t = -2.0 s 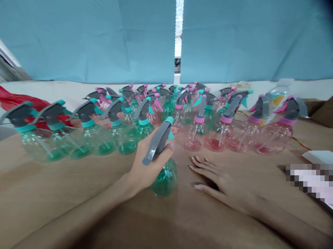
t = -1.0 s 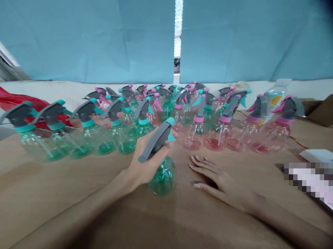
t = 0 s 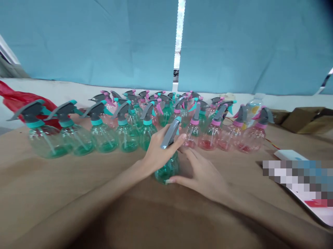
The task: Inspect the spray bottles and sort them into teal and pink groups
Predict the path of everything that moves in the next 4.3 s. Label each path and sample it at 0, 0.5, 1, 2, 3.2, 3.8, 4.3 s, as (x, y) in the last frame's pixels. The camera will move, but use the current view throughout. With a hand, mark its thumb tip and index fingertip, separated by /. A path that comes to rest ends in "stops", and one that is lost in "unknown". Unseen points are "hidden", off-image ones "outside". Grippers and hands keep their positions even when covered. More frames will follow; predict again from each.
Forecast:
teal spray bottle: (168, 158) (166, 153) (168, 137) (172, 125) stops
pale pink spray bottle: (192, 133) (192, 133) (192, 133) (195, 129) (208, 171) (169, 169) (173, 160)
left hand: (185, 136)/(183, 128) (177, 153)/(167, 128) (152, 172)/(157, 166) (198, 134)/(184, 123) (213, 170)/(191, 149) (176, 152)/(180, 132) (176, 152)/(181, 147)
right hand: (170, 179)/(174, 153) (168, 160)/(173, 145) (166, 140)/(176, 132) (216, 156)/(216, 149) (195, 193)/(194, 161) (179, 186)/(177, 156) (193, 186)/(188, 159)

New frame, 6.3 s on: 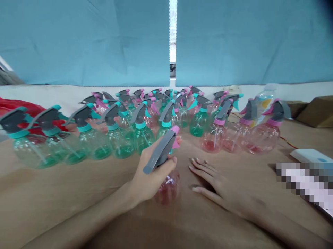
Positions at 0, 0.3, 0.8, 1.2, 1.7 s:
left hand: (174, 157)/(175, 158) (172, 161)/(177, 155) (172, 160)/(176, 153) (175, 159)/(180, 139) (175, 158)/(182, 146)

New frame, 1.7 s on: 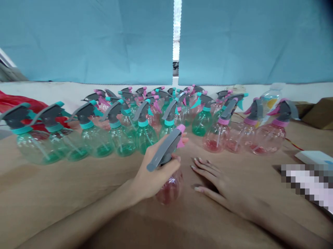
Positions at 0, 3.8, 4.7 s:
left hand: (179, 157)/(186, 144) (173, 165)/(182, 157) (178, 157)/(180, 152)

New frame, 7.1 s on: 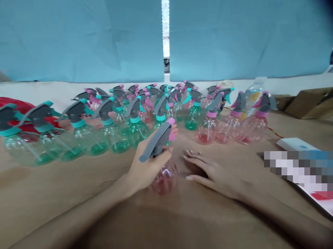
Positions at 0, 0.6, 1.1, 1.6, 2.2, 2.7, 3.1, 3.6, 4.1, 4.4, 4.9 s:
pale pink spray bottle: (163, 165) (190, 148) (191, 135) (187, 127) (185, 125) stops
pink spray bottle: (207, 126) (207, 126) (207, 126) (207, 126) (207, 126) (207, 126) (208, 125) (213, 143) (186, 171) (171, 170) (166, 163)
left hand: (170, 147)/(175, 137) (189, 126)/(191, 123) (193, 133)/(181, 111) (184, 174)/(188, 163) (187, 176)/(187, 164) (186, 174)/(189, 163) (187, 168)/(191, 162) (196, 153)/(195, 144) (200, 147)/(197, 128) (178, 147)/(182, 136) (171, 145)/(175, 141)
right hand: (190, 179)/(185, 158) (182, 164)/(188, 139) (188, 139)/(191, 129) (185, 132)/(191, 123) (184, 132)/(190, 118) (215, 126)/(220, 117) (203, 124)/(212, 116) (208, 146)/(214, 135) (171, 192)/(181, 152) (176, 189)/(174, 152) (189, 174)/(184, 162)

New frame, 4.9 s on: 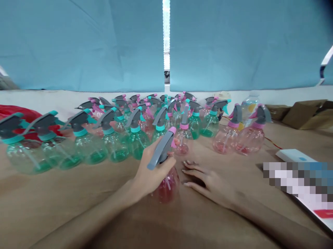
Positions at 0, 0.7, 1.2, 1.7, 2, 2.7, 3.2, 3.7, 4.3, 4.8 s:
pink spray bottle: (165, 175) (168, 169) (165, 171) (165, 171) (168, 171) (170, 170) (168, 171) (168, 170) (165, 172) hidden
left hand: (170, 157)/(174, 152) (170, 157)/(172, 155) (169, 159)/(166, 163) (171, 157)/(172, 154) (173, 155)/(173, 154) (173, 155)/(171, 154) (173, 156)/(172, 155) (174, 158)/(178, 149) (172, 160)/(179, 157) unknown

